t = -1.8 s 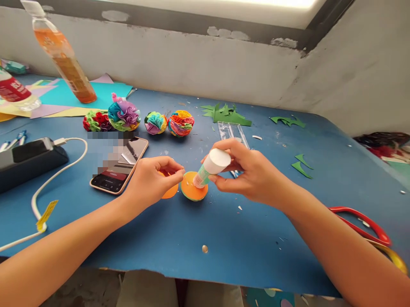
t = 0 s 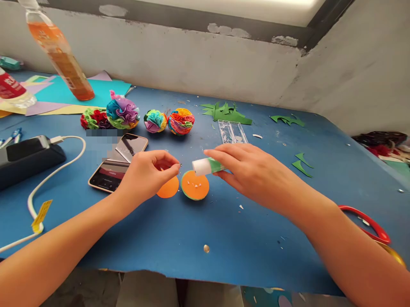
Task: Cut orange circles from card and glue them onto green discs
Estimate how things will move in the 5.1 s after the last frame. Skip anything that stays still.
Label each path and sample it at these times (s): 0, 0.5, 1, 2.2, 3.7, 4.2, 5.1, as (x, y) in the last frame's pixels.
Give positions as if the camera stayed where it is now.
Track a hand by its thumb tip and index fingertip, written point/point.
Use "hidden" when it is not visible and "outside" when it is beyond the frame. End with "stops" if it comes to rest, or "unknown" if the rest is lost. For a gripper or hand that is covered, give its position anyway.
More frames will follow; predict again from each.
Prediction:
white and green glue stick: (215, 165) (198, 175) (167, 173) (175, 172) (171, 172) (210, 152) (231, 157)
left hand: (179, 166)/(179, 167) (168, 160)/(167, 162) (162, 161)/(164, 163) (164, 162)/(165, 163) (161, 161)/(163, 161) (166, 161)/(164, 161) (171, 156)/(166, 148)
right hand: (218, 167)/(204, 156) (207, 172)/(196, 171) (185, 165)/(168, 169) (188, 168)/(177, 168) (171, 191)/(164, 193) (213, 156)/(206, 144) (171, 137)/(173, 139)

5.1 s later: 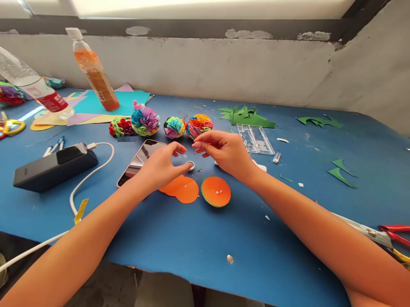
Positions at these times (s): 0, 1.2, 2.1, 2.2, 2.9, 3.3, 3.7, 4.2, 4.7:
white and green glue stick: (256, 166) (256, 166) hidden hidden hidden hidden hidden (239, 170) (237, 174)
left hand: (191, 163)/(185, 155) (191, 166)/(192, 161) (192, 167)/(196, 168) (192, 167)/(196, 168) (185, 161)/(189, 154) (195, 161)/(196, 157) (194, 170)/(198, 168) (194, 171)/(193, 170) (190, 169)/(188, 173)
right hand: (193, 146)/(194, 147) (208, 156)/(201, 161) (206, 156)/(200, 161) (207, 155)/(200, 161) (204, 152)/(197, 156) (205, 156)/(199, 162) (208, 161)/(208, 158) (222, 167)/(221, 163) (230, 175)/(222, 150)

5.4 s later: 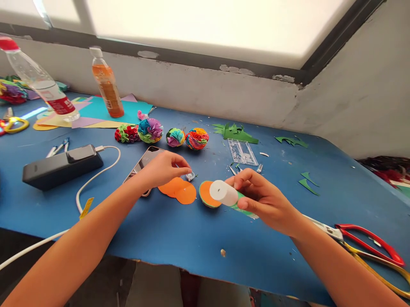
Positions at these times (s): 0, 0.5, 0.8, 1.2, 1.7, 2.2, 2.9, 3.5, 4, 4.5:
white and green glue stick: (234, 199) (240, 192) (239, 193) (240, 194) (240, 194) (240, 194) (241, 192) (242, 190) (242, 188) (241, 186)
left hand: (193, 169)/(189, 172) (210, 197)/(209, 201) (208, 203)/(212, 209) (207, 202)/(213, 209) (208, 202)/(213, 209) (209, 204)/(211, 210) (207, 202)/(212, 208) (211, 194)/(210, 198) (212, 195)/(210, 199) (210, 197)/(214, 202)
right hand: (236, 198)/(236, 190) (238, 200)/(246, 190) (234, 203)/(243, 192) (235, 203)/(244, 192) (234, 205)/(243, 192) (233, 203)/(244, 192) (234, 200)/(245, 190) (237, 195)/(239, 185) (236, 192)/(236, 182) (236, 186)/(235, 180)

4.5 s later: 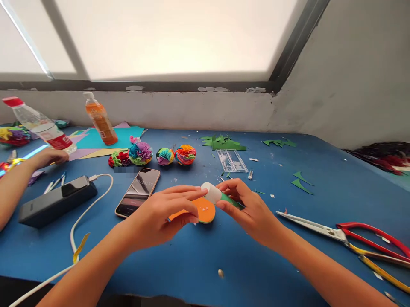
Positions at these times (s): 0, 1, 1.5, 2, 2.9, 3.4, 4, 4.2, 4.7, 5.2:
white and green glue stick: (221, 197) (228, 189) (228, 183) (207, 177) (176, 192) stops
left hand: (190, 212)/(194, 217) (172, 184)/(171, 189) (171, 186)/(170, 190) (176, 191)/(175, 193) (170, 198)/(169, 202) (170, 200)/(168, 203) stops
right hand: (214, 198)/(217, 191) (222, 179)/(225, 179) (226, 186)/(223, 172) (202, 184)/(207, 166) (172, 199)/(174, 178) (173, 199)/(174, 180) (173, 199)/(174, 182) (173, 200)/(174, 182) (173, 200)/(171, 186) (172, 198)/(164, 184)

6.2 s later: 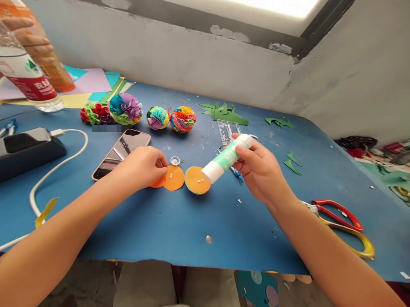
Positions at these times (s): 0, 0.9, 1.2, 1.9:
white and green glue stick: (227, 158) (215, 163) (218, 164) (228, 165)
orange card circle: (173, 178) (173, 178) (173, 178) (163, 173)
left hand: (160, 170)/(164, 173) (163, 170)/(164, 172) (164, 170)/(165, 172) (165, 156)/(164, 158)
right hand: (233, 145)/(231, 136) (211, 167)/(210, 137) (215, 169)/(213, 139) (225, 166)/(230, 133)

